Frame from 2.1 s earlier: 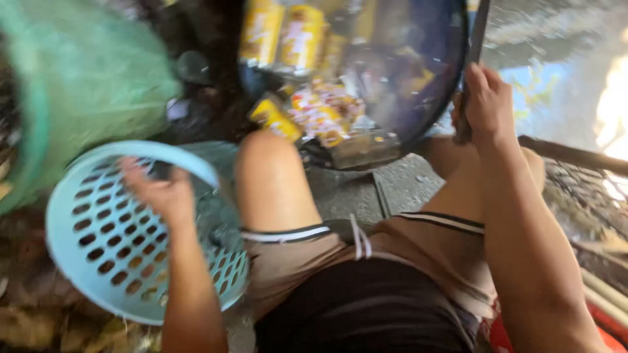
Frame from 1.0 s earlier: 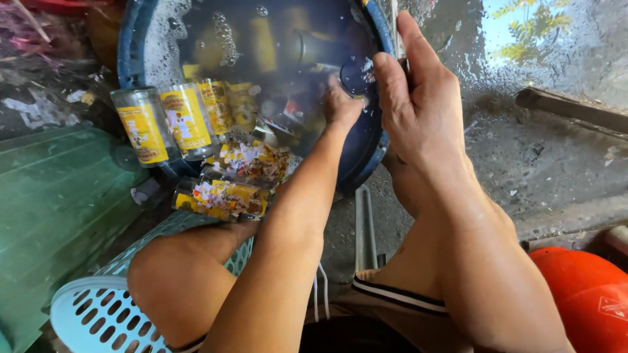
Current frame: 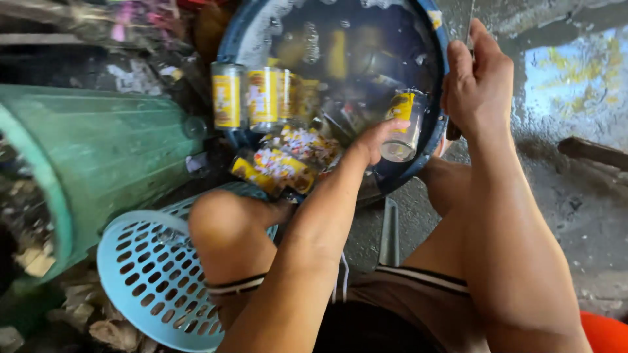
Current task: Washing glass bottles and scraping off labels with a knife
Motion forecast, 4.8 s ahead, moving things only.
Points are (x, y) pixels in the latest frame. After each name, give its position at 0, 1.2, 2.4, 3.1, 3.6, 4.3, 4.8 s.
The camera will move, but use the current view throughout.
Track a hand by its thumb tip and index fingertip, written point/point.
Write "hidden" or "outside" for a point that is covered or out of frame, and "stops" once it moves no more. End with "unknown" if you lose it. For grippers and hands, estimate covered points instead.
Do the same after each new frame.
knife with dark handle: (467, 51) (258, 204) (284, 177) (246, 210) (250, 192) (229, 211) (241, 211)
clear glass jar: (402, 126) (206, 208) (207, 198) (206, 206) (200, 200) (200, 213) (194, 219)
left hand: (408, 123)/(409, 127) (222, 246)/(183, 201) (211, 220)/(182, 199) (214, 230)/(169, 198) (207, 223)/(176, 203) (214, 235)/(167, 211) (208, 242)/(161, 216)
right hand: (458, 42)/(470, 19) (266, 217)/(275, 228) (280, 197)/(285, 170) (255, 234)/(256, 202) (268, 221)/(274, 212) (233, 239)/(232, 205) (243, 236)/(240, 206)

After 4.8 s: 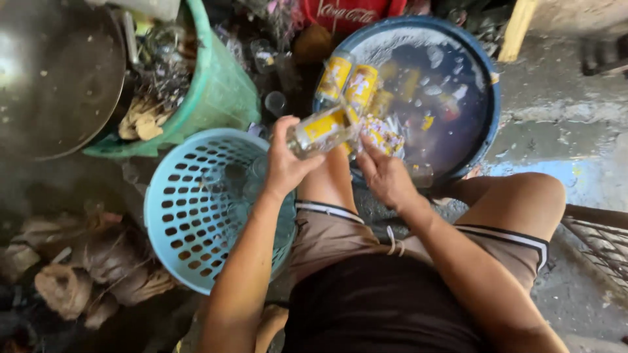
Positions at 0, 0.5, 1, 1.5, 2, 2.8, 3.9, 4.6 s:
knife with dark handle: (361, 137) (335, 139) (373, 125) (325, 158) (327, 153) (350, 140) (359, 135) (383, 136)
left hand: (321, 156)/(297, 120) (321, 155)/(299, 120) (330, 155)/(308, 124) (319, 161)/(299, 131) (318, 154)/(295, 127) (317, 160)/(300, 124) (315, 163)/(290, 134) (315, 162)/(289, 133)
right hand: (358, 157)/(356, 137) (346, 170)/(351, 178) (364, 136)/(368, 122) (334, 188)/(339, 179) (335, 180)/(330, 154) (350, 162)/(350, 148) (361, 161)/(361, 155) (377, 147)/(369, 158)

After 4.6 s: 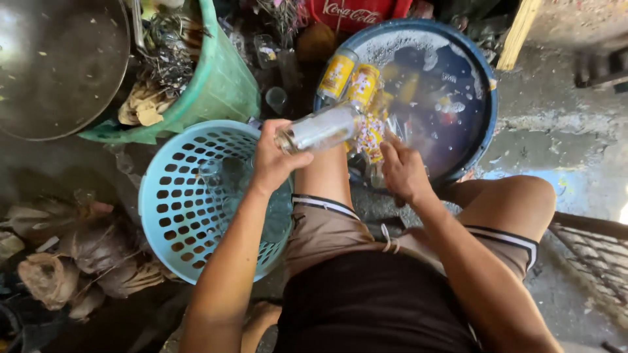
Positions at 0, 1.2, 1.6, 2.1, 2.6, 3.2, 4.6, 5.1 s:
knife with dark handle: (386, 132) (348, 132) (366, 130) (370, 121) (324, 155) (355, 135) (380, 128) (366, 132)
clear glass jar: (320, 129) (314, 122) (317, 124) (324, 123) (320, 120) (327, 123) (332, 131) (334, 127)
left hand: (316, 155)/(292, 124) (325, 147)/(297, 117) (325, 148)/(294, 116) (326, 150)/(297, 116) (318, 149)/(296, 120) (324, 149)/(298, 117) (326, 161)/(305, 124) (321, 159)/(308, 118)
right hand: (380, 142)/(371, 154) (351, 161)/(354, 146) (361, 148)/(358, 157) (364, 141)/(367, 122) (336, 184)/(330, 164) (352, 164)/(357, 167) (377, 146)/(376, 130) (361, 159)/(361, 136)

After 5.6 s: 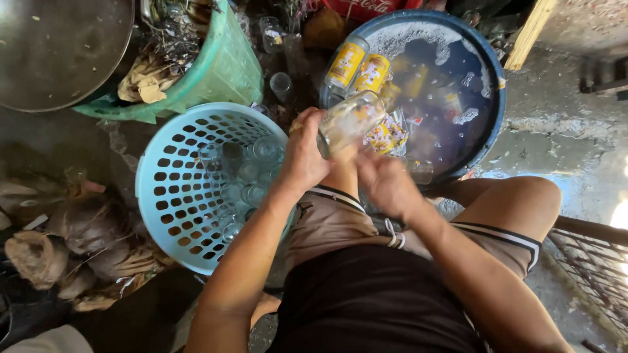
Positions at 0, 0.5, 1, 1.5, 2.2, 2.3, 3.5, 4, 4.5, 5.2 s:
knife with dark handle: (357, 139) (333, 148) (335, 146) (344, 149) (451, 149) (449, 158) (454, 136) (352, 140) (341, 136) (352, 125)
clear glass jar: (350, 121) (344, 119) (333, 117) (336, 110) (420, 97) (423, 95) (397, 89) (342, 115) (346, 115) (355, 114)
left hand: (332, 159)/(325, 109) (328, 150)/(318, 105) (329, 146)/(311, 114) (324, 134)/(307, 114) (409, 117)/(409, 82) (411, 110)/(419, 80) (381, 113)/(379, 69) (335, 145)/(315, 106) (336, 145)/(318, 108) (336, 144)/(330, 107)
right hand: (356, 160)/(353, 167) (346, 181)/(340, 170) (346, 173)/(341, 153) (356, 174)/(352, 147) (440, 153)/(433, 156) (439, 155)/(432, 158) (451, 140)/(447, 140) (358, 169)/(359, 172) (350, 160)/(348, 141) (353, 148)/(351, 147)

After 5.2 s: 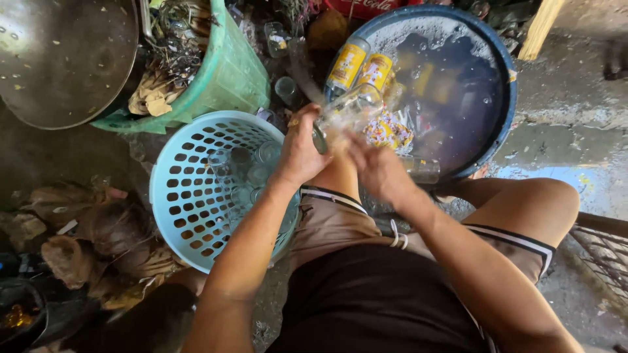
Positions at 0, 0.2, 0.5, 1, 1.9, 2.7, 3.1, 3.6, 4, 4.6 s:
knife with dark handle: (343, 127) (339, 121) (364, 120) (352, 130) (328, 143) (334, 126) (378, 139) (336, 153) (387, 116) (369, 116)
clear glass jar: (347, 116) (349, 116) (346, 116) (334, 114) (324, 111) (338, 118) (328, 124) (329, 120) (324, 123) (331, 123)
left hand: (331, 147)/(321, 110) (331, 145)/(322, 112) (331, 148)/(317, 110) (331, 143)/(308, 113) (325, 142)/(299, 110) (320, 150)/(309, 119) (309, 124)/(301, 121) (318, 145)/(299, 116) (318, 149)/(294, 118) (322, 156)/(305, 113)
right hand: (344, 150)/(345, 149) (340, 145)/(338, 130) (362, 131)/(365, 141) (350, 149)/(351, 143) (335, 167)/(333, 148) (345, 147)/(336, 132) (383, 153)/(379, 173) (347, 176)/(346, 153) (379, 134)/(380, 123) (367, 140)/(369, 124)

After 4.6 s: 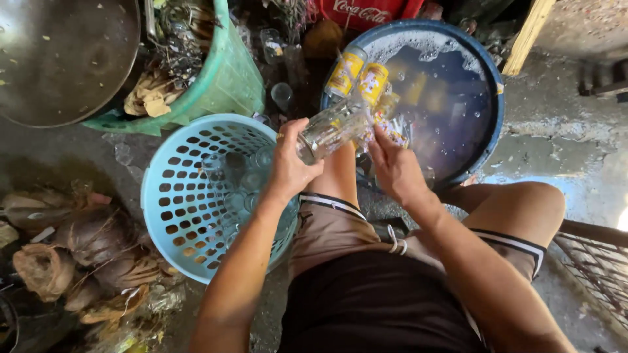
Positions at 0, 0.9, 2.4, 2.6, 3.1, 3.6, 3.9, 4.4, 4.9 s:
knife with dark handle: (371, 123) (373, 123) (330, 154) (336, 163) (360, 140) (372, 126) (357, 137) (368, 132) (368, 125)
left hand: (323, 161)/(308, 117) (330, 161)/(308, 121) (321, 159)/(306, 128) (322, 156)/(302, 128) (321, 151)/(298, 126) (328, 147)/(305, 125) (324, 140)/(306, 129) (323, 140)/(309, 134) (322, 142)/(304, 129)
right hand: (370, 146)/(370, 130) (369, 148)/(367, 131) (359, 154)/(360, 145) (340, 184)/(346, 186) (363, 160)/(365, 158) (369, 145)/(370, 128) (359, 157)/(360, 152) (366, 157)/(366, 138) (366, 152)/(364, 130)

